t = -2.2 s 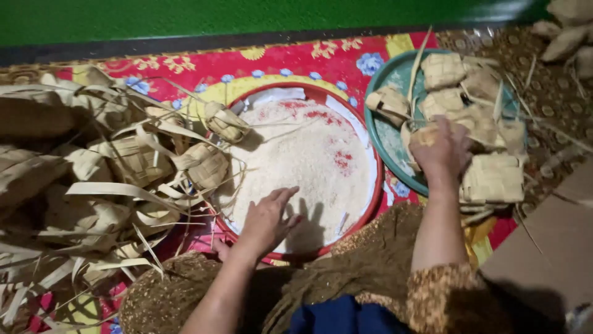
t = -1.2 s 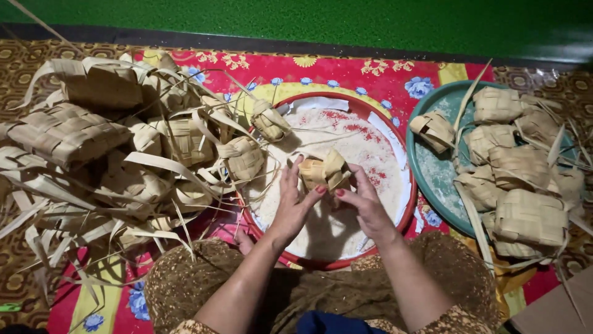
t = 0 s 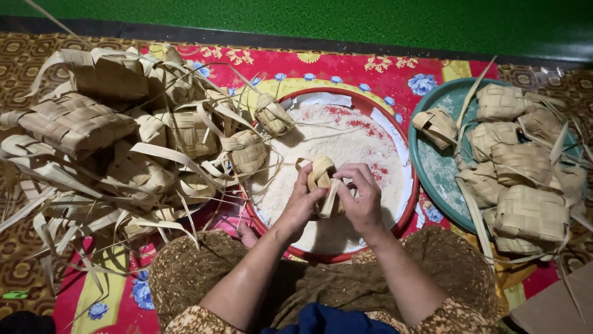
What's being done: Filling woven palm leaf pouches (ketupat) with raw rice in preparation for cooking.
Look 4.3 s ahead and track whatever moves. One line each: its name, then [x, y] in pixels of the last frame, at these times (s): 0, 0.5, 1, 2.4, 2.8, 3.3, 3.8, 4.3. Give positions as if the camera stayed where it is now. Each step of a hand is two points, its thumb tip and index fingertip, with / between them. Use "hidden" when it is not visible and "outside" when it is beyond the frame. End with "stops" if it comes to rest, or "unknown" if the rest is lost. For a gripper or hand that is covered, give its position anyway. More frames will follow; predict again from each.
woven palm leaf pouch: [324, 185] [320, 183] [324, 188] [214, 146] [199, 142] [195, 146] [211, 144] [220, 139]
left hand: [326, 189]/[316, 166] [319, 178]/[311, 159] [340, 199]/[326, 169] [233, 159]/[217, 121] [231, 138]/[169, 128] [232, 141]/[173, 128] [246, 145]/[195, 126] [249, 141]/[200, 120]
right hand: [338, 179]/[333, 175] [334, 188]/[326, 185] [336, 183]/[330, 167] [354, 156]/[351, 156] [274, 225]/[277, 211] [286, 186]/[286, 179] [256, 213]/[251, 198] [314, 220]/[292, 208]

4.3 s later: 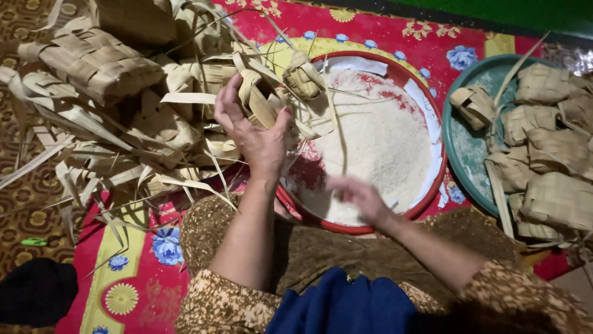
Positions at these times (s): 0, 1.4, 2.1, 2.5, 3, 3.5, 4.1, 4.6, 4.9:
woven palm leaf pouch: [258, 100] [350, 173] [349, 163] [341, 167] stops
left hand: [288, 106]/[241, 77] [369, 191]/[349, 152] [369, 176]/[352, 135] [366, 183]/[347, 142] [365, 182]/[346, 142] [360, 181]/[344, 143] [365, 180]/[348, 142] stops
right hand: [346, 197]/[322, 182] [422, 111]/[404, 111] [421, 115]/[402, 116] [390, 131]/[381, 132] [418, 114]/[391, 123] [374, 142]/[373, 146] [417, 118]/[398, 124] [383, 130]/[377, 126] [407, 134]/[395, 127]

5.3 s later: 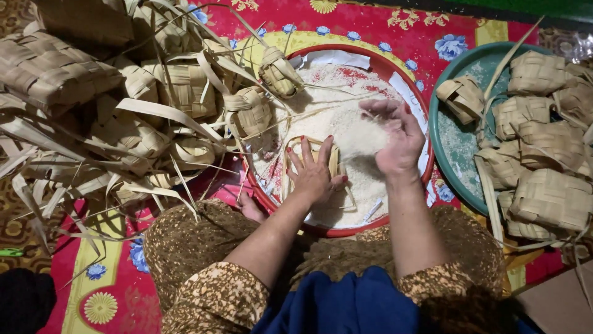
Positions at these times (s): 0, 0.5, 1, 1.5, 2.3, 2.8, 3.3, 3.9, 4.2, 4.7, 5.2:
right hand: [408, 104]/[380, 104] [370, 129]/[358, 130] [404, 109]/[384, 114] [366, 136]/[365, 134] [404, 106]/[385, 111] [365, 126]/[361, 118] [388, 109]/[374, 114] [384, 127]/[380, 135] [352, 134]/[351, 137] [386, 109]/[371, 118] [366, 122]/[364, 116]

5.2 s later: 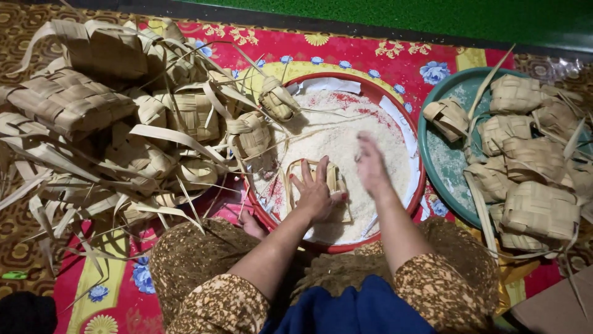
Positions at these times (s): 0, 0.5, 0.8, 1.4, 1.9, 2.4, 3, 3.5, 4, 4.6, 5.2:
right hand: [362, 138]/[360, 133] [380, 127]/[366, 129] [390, 125]/[372, 129] [342, 150]/[337, 152] [385, 124]/[371, 129] [370, 153]/[377, 163] [384, 130]/[373, 136] [381, 122]/[361, 125] [347, 151]/[337, 156] [375, 129]/[360, 133] [338, 161]/[340, 161]

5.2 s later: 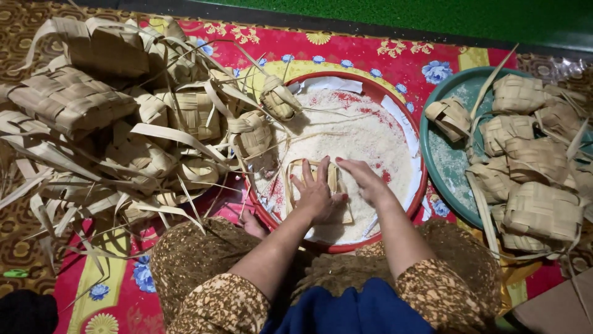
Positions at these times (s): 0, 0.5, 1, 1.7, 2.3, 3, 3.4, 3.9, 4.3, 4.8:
woven palm leaf pouch: [322, 181] [322, 182] [323, 180] [322, 181] [322, 181] [322, 181] [323, 181] [321, 181] [333, 174] [335, 171]
left hand: [348, 194]/[328, 160] [348, 193]/[328, 159] [346, 191]/[327, 157] [347, 193]/[327, 158] [347, 194]/[327, 157] [347, 194]/[326, 159] [349, 194]/[327, 158] [346, 192]/[326, 156] [350, 173]/[325, 142] [360, 181]/[325, 142]
right hand: [340, 161]/[341, 161] [381, 128]/[367, 134] [379, 126]/[373, 124] [370, 132]/[357, 140] [349, 139]/[341, 149] [345, 170]/[360, 167] [377, 135]/[368, 139] [353, 142]/[342, 149] [356, 138]/[343, 149] [339, 149]/[335, 155]

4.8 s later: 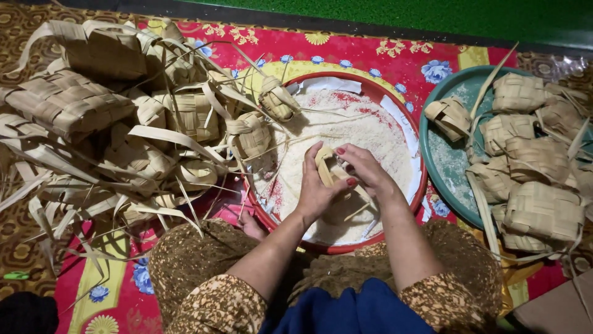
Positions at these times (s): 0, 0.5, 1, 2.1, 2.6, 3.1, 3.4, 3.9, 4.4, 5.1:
woven palm leaf pouch: [334, 171] [322, 173] [319, 171] [316, 172] [321, 179] stops
left hand: [359, 181]/[324, 142] [340, 189]/[322, 152] [332, 184]/[316, 151] [333, 183]/[313, 153] [342, 188]/[334, 153] stops
right hand: [338, 149]/[334, 154] [364, 164]/[365, 164] [353, 182]/[351, 189] [344, 162]/[341, 161] [381, 126]/[362, 124] [374, 128]/[349, 126] [375, 143]/[370, 135] [368, 136]/[356, 136] [358, 134]/[349, 143] [372, 134]/[362, 138]

